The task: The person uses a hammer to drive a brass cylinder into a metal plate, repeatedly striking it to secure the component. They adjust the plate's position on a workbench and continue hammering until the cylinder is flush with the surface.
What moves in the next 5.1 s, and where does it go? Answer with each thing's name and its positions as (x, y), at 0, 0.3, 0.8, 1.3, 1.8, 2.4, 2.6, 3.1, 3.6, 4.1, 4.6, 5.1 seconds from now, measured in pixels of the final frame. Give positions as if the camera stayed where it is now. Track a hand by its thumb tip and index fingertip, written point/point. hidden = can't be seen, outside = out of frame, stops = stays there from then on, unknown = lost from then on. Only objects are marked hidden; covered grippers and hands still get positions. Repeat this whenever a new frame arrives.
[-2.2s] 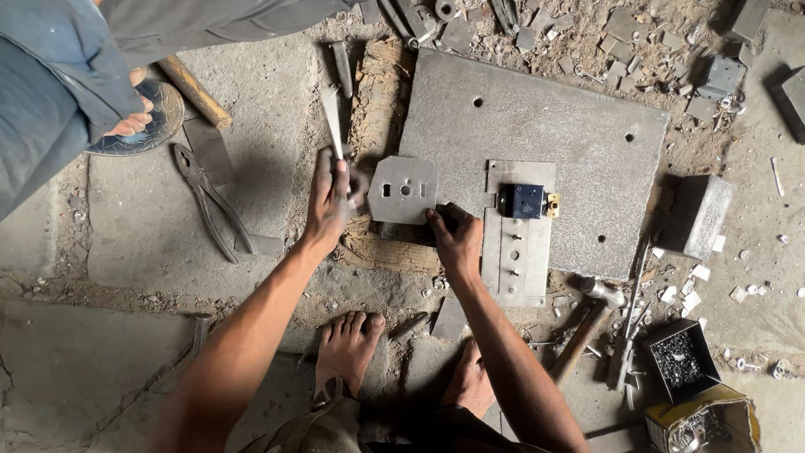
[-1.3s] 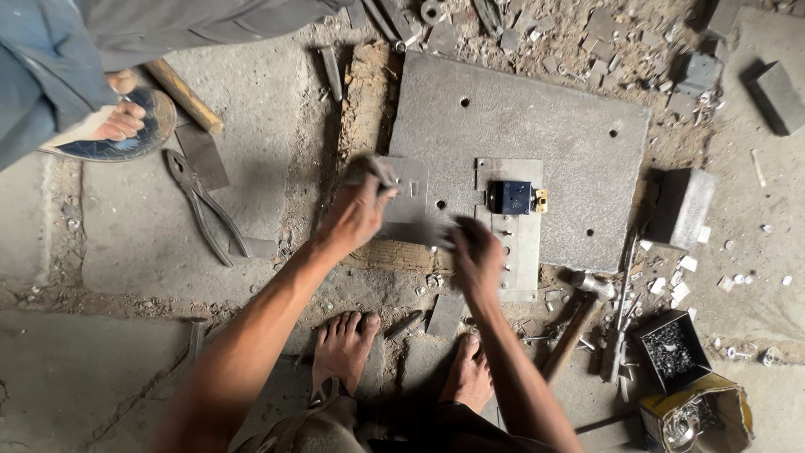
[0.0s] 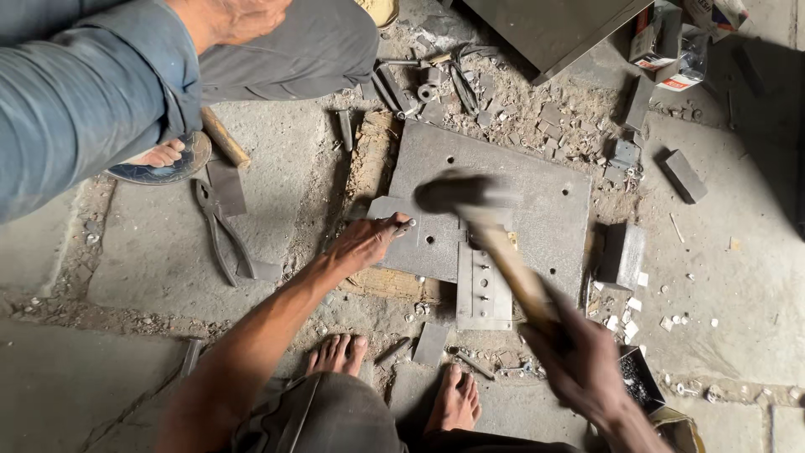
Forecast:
octagonal metal plate with slots: (392, 216) (388, 219) (356, 216) (336, 225) (336, 223) (380, 232) (389, 225) (395, 227) (414, 227) stops
slim steel chisel: (404, 226) (398, 226) (351, 216) (310, 224) (317, 224) (383, 241) (422, 258) (481, 321) (479, 254) (457, 233) (427, 246) (425, 201)
ball-peen hammer with wooden handle: (506, 258) (464, 271) (537, 415) (548, 398) stops
long metal plate with blue lock: (484, 277) (484, 277) (484, 277) (481, 257) (490, 217) (495, 209) stops
small brass cylinder piece: (512, 238) (512, 238) (512, 238) (503, 234) (549, 208) stops
left hand: (396, 226)/(397, 227) (391, 228)/(394, 234) (349, 221)/(353, 223) (327, 232)/(326, 225) (329, 228)/(329, 223) (381, 232)/(393, 231) (395, 246)/(399, 229) (361, 265)/(377, 248) (418, 258)/(409, 196) (418, 255)/(408, 197) (420, 256)/(412, 190) (415, 261)/(406, 208)
right hand: (559, 321)/(558, 299) (520, 342)/(525, 310) (433, 376)/(450, 367) (445, 288)/(468, 258) (402, 252)/(404, 218) (442, 282)/(454, 251) (424, 295)/(437, 255) (475, 326)/(473, 320) (473, 255)/(473, 248) (456, 233)/(461, 228) (430, 265)/(424, 259) (427, 205)/(423, 201)

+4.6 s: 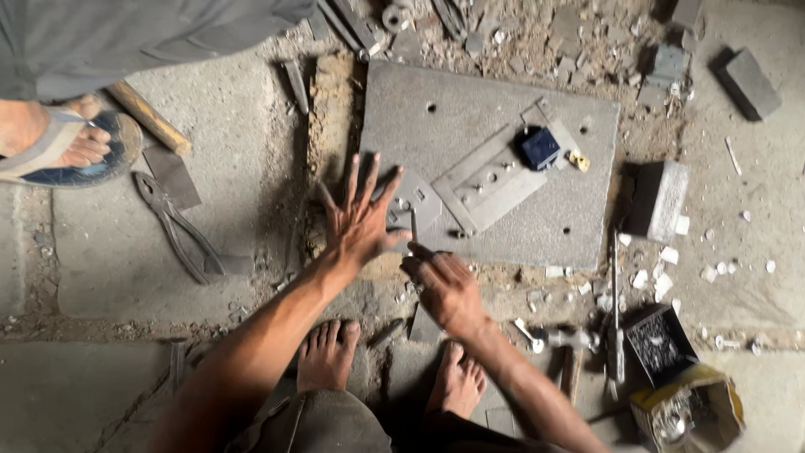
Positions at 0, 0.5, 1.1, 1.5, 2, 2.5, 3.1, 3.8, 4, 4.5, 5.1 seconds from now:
octagonal metal plate with slots: (406, 204) (406, 207) (412, 215) (419, 218) (420, 216) (427, 213) (424, 217) (401, 189) (400, 185) (409, 191) (408, 190)
slim steel chisel: (415, 239) (415, 179) (485, 242) (457, 220) (456, 214) (442, 257) (450, 180) (557, 435) stops
ball-peen hammer with wooden handle: (572, 369) (572, 369) (572, 369) (572, 369) (572, 369) (572, 369) (572, 369) (575, 378) (579, 376) (495, 246) (469, 233)
left hand: (416, 242)/(398, 166) (412, 246)/(395, 185) (417, 253)/(404, 178) (432, 250)/(410, 183) (434, 249)/(409, 182) (435, 248)/(410, 177) (428, 254)/(406, 188) (413, 223)/(383, 152) (408, 223)/(378, 146) (410, 233)/(388, 161) (414, 227)/(386, 154)
right hand: (420, 263)/(411, 258) (414, 186)/(410, 180) (501, 235)/(499, 232) (470, 215)/(475, 210) (466, 208)/(472, 204) (445, 259)/(434, 258) (445, 181)/(442, 175) (558, 378)/(564, 372) (562, 398)/(595, 376) (498, 292)/(516, 256) (474, 276)/(493, 248)

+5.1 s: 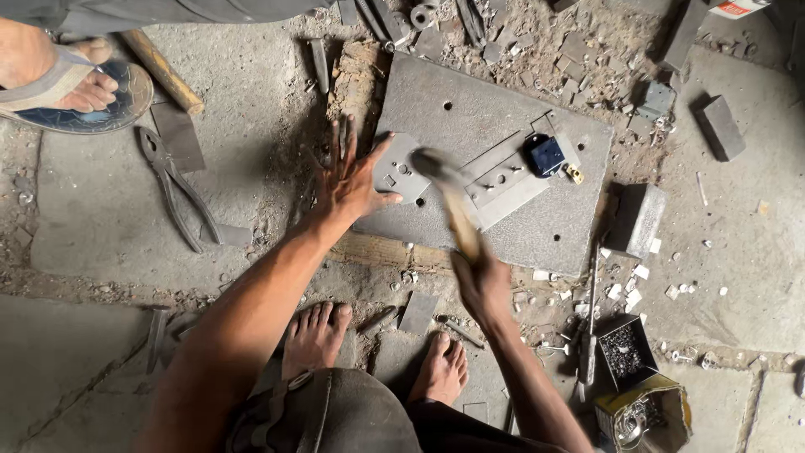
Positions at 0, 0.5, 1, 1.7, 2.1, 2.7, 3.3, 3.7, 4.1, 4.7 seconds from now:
octagonal metal plate with slots: (401, 169) (398, 169) (395, 171) (398, 170) (356, 166) (320, 136) (382, 166) (413, 180) stops
ball-peen hammer with wooden handle: (458, 214) (433, 196) (488, 245) (491, 334) (502, 361) (502, 361) (502, 361) (484, 344) (530, 281) (464, 217)
heavy rectangular steel block: (636, 220) (636, 220) (636, 220) (636, 220) (636, 220) (589, 238) (426, 197) (428, 211) stops
left hand: (402, 207)/(386, 129) (404, 200)/(387, 129) (368, 172)/(364, 148) (379, 211)/(396, 128) (352, 215)/(333, 122) (327, 194)/(280, 102) (385, 222)/(354, 124) (410, 225)/(388, 144) (415, 226)/(391, 146) (416, 221)/(389, 150)
right hand: (457, 258)/(475, 235) (447, 240)/(460, 215) (473, 283)/(493, 263) (474, 355)/(466, 356) (617, 254)/(658, 264) (582, 282)/(552, 281) (398, 238)/(445, 231) (470, 365)/(492, 360) (507, 331)/(532, 293) (470, 260)/(491, 223)

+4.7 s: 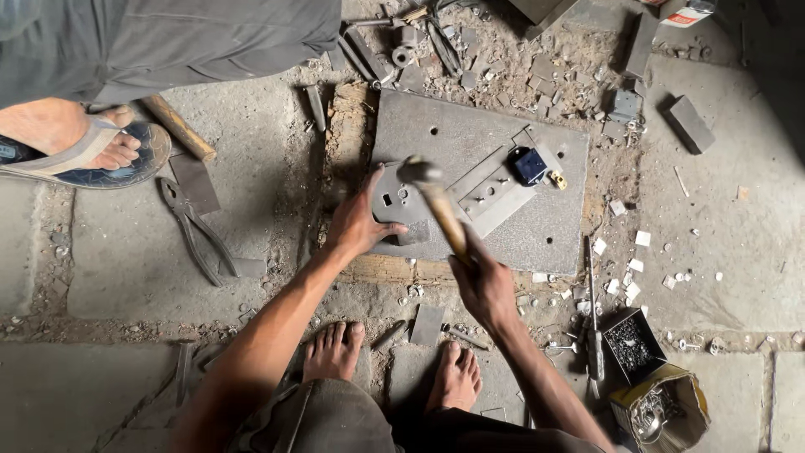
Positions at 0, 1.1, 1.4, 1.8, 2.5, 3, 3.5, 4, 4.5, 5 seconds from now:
octagonal metal plate with slots: (400, 194) (399, 174) (397, 180) (397, 179) (393, 188) (389, 191) (433, 263) (406, 271) (414, 260) (427, 261)
ball-peen hammer with wooden handle: (443, 216) (481, 220) (451, 211) (432, 210) (529, 296) (526, 332) stops
small brass cylinder piece: (557, 180) (557, 180) (557, 180) (557, 180) (557, 180) (557, 180) (557, 180) (563, 181) (454, 250) (449, 254)
left hand: (406, 230)/(375, 170) (404, 213)/(374, 143) (404, 213)/(372, 147) (401, 215)/(372, 153) (394, 231)/(362, 159) (394, 233)/(358, 162) (436, 293)/(405, 234) (394, 279)/(391, 265) (399, 273)/(374, 247) (401, 277)/(388, 257)
right hand: (457, 258)/(472, 223) (472, 249)/(495, 212) (460, 256)/(475, 220) (446, 251)/(459, 218) (519, 322)/(515, 318) (510, 354)/(510, 351) (449, 276)/(450, 266) (551, 189)/(570, 174) (450, 268)/(459, 248) (444, 273)/(456, 249)

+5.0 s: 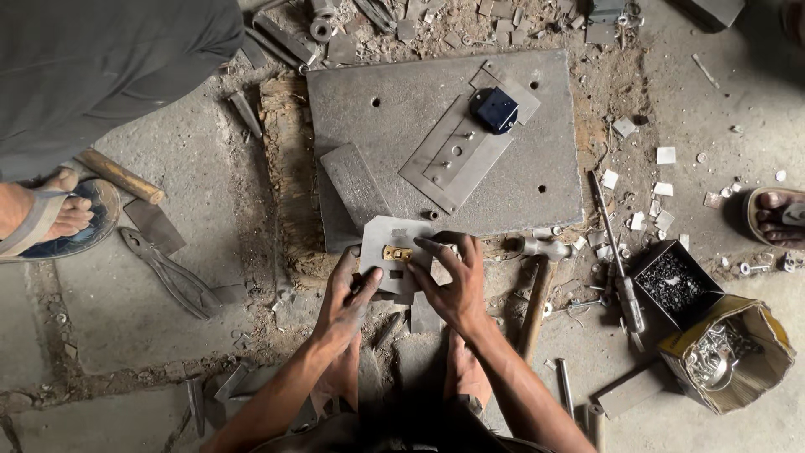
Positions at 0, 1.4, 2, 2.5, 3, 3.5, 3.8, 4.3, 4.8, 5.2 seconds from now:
octagonal metal plate with slots: (398, 254) (396, 260) (411, 306) (399, 307) (392, 293) (409, 278) (411, 278) (400, 275) (398, 280) (407, 281)
small brass cylinder piece: (399, 253) (396, 260) (398, 289) (399, 308) (393, 295) (410, 278) (411, 278) (400, 275) (398, 280) (407, 281)
left hand: (377, 274)/(367, 252) (382, 274)/(381, 255) (386, 282)/(397, 282) (388, 300)/(394, 290) (383, 289)/(387, 277) (400, 273)/(402, 258) (399, 273)/(402, 262) (387, 272)/(392, 261) (388, 276)/(384, 268) (394, 274)/(387, 256)
right hand: (411, 266)/(416, 239) (415, 265)/(430, 235) (453, 330)/(445, 327) (637, 268)/(624, 267) (678, 276)/(684, 272) (552, 276)/(547, 268) (440, 277)/(431, 275) (429, 277)/(424, 274) (441, 273)/(429, 273) (448, 274)/(431, 280)

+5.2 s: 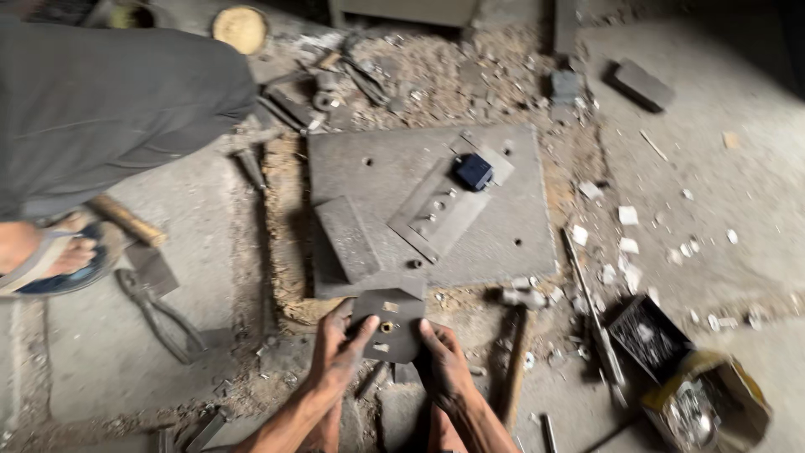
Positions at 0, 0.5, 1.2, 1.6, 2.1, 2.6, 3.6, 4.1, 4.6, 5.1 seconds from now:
octagonal metal plate with slots: (387, 326) (364, 309) (298, 358) (217, 413) outside outside outside outside outside outside
small brass cylinder piece: (387, 326) (363, 310) (297, 364) (215, 422) outside outside hidden hidden hidden outside
heavy rectangular steel block: (346, 239) (346, 239) (370, 214) (422, 213) (380, 237) stops
small hammer with long wooden handle: hidden hidden hidden hidden hidden outside outside hidden outside (269, 355)
left hand: (376, 318)/(369, 302) (349, 308)/(328, 293) (285, 369)/(276, 343) (184, 434)/(193, 411) outside outside outside/(31, 448) outside outside outside
right hand: (426, 320)/(410, 326) (411, 292)/(403, 289) (394, 207)/(404, 201) (445, 200)/(456, 184) (253, 317)/(230, 314) outside outside outside outside (349, 351)/(364, 331)

